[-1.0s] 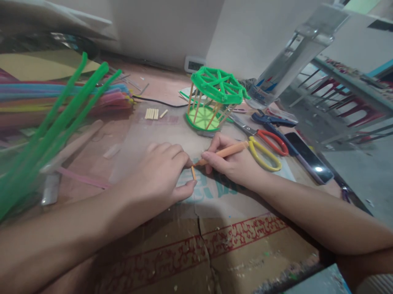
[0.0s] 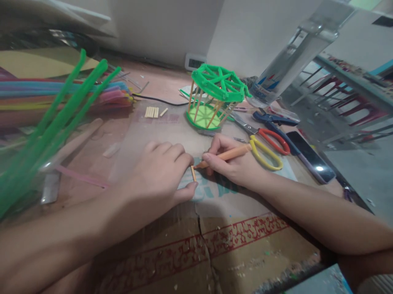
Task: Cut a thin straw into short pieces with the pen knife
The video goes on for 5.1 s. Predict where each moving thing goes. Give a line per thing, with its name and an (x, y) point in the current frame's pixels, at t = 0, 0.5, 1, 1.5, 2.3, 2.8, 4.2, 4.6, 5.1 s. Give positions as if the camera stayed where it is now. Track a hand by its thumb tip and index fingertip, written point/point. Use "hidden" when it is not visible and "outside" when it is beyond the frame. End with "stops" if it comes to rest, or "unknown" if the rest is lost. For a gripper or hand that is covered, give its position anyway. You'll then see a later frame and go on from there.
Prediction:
right hand: (193, 161)/(212, 160) (193, 162)/(212, 160) (193, 162)/(212, 161) (193, 165)/(212, 163) (195, 164)/(214, 165) (194, 171)/(213, 168) (194, 176)/(213, 170) (194, 174)/(213, 169) (195, 162)/(214, 162)

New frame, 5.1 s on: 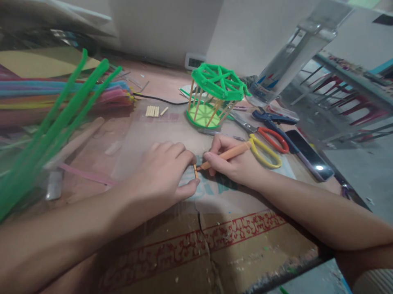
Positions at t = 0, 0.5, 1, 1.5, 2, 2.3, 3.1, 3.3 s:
orange pen knife: (226, 156) (226, 154) (226, 154) (226, 160) (230, 150) (225, 150) stops
short orange-tinted straw piece: (196, 171) (196, 172) (196, 172) (195, 171) (194, 166) (163, 111) (175, 113) (175, 113)
left hand: (193, 176)/(189, 167) (193, 176)/(190, 167) (194, 176)/(190, 167) (195, 177)/(189, 169) (189, 168)/(187, 158) (162, 114)/(161, 106) (164, 117)/(165, 108) (160, 111)/(162, 111)
right hand: (195, 160)/(214, 160) (194, 157)/(213, 158) (195, 157)/(215, 158) (195, 166)/(214, 166) (205, 145)/(219, 153) (202, 145)/(214, 152) stops

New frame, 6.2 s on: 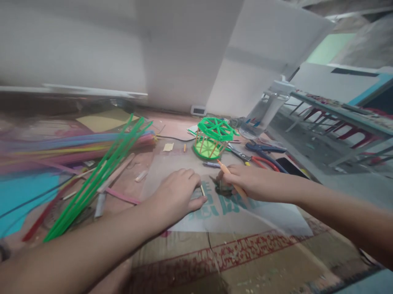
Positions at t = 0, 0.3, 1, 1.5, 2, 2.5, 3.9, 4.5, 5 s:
orange pen knife: (232, 180) (230, 185) (194, 172) (226, 168) (222, 172) (222, 173) (224, 179) stops
left hand: (203, 200)/(197, 190) (204, 199)/(197, 188) (199, 195)/(201, 179) (202, 198)/(197, 188) stops
right hand: (232, 185)/(228, 192) (235, 188)/(226, 193) (167, 167)/(169, 163) (209, 165)/(216, 170) (207, 171)/(216, 176) (207, 174)/(215, 176) (207, 181)/(217, 184) (206, 178)/(215, 181) (207, 183)/(217, 184)

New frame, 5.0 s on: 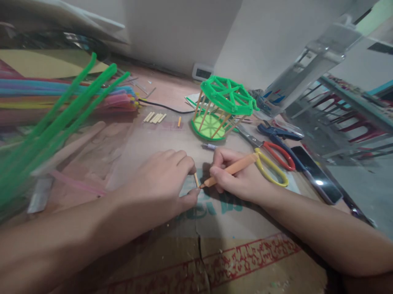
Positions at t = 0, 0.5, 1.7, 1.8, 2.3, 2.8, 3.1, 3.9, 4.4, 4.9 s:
right hand: (205, 172)/(220, 176) (205, 172)/(219, 176) (203, 166)/(217, 170) (204, 161)/(215, 166) (203, 166)/(216, 170) (199, 172)/(217, 174) (199, 174)/(216, 174) (198, 179)/(216, 178) (197, 177)/(215, 177) (196, 172)/(214, 173)

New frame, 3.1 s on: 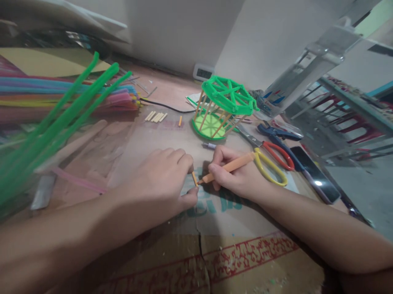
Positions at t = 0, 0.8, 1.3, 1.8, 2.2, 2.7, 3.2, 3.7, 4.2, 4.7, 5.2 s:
right hand: (200, 173)/(216, 173) (198, 177)/(217, 177) (198, 176)/(215, 176) (197, 171)/(215, 172) (196, 165)/(212, 165) (196, 166)/(211, 166) (199, 165)/(211, 167) (201, 170)/(214, 172) (197, 176)/(214, 176) (195, 172)/(213, 172) (196, 165)/(211, 167)

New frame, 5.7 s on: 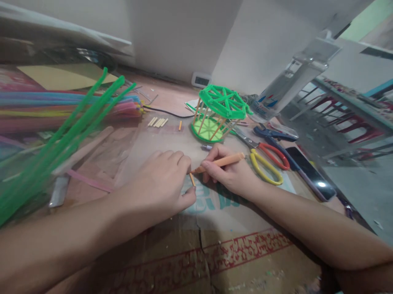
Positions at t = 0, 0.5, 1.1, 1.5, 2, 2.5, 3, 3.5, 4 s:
right hand: (193, 165)/(207, 166) (194, 168)/(210, 169) (196, 170)/(210, 170) (195, 172)/(210, 172) (194, 178)/(211, 175) (194, 173)/(210, 172) (193, 168)/(208, 166) stops

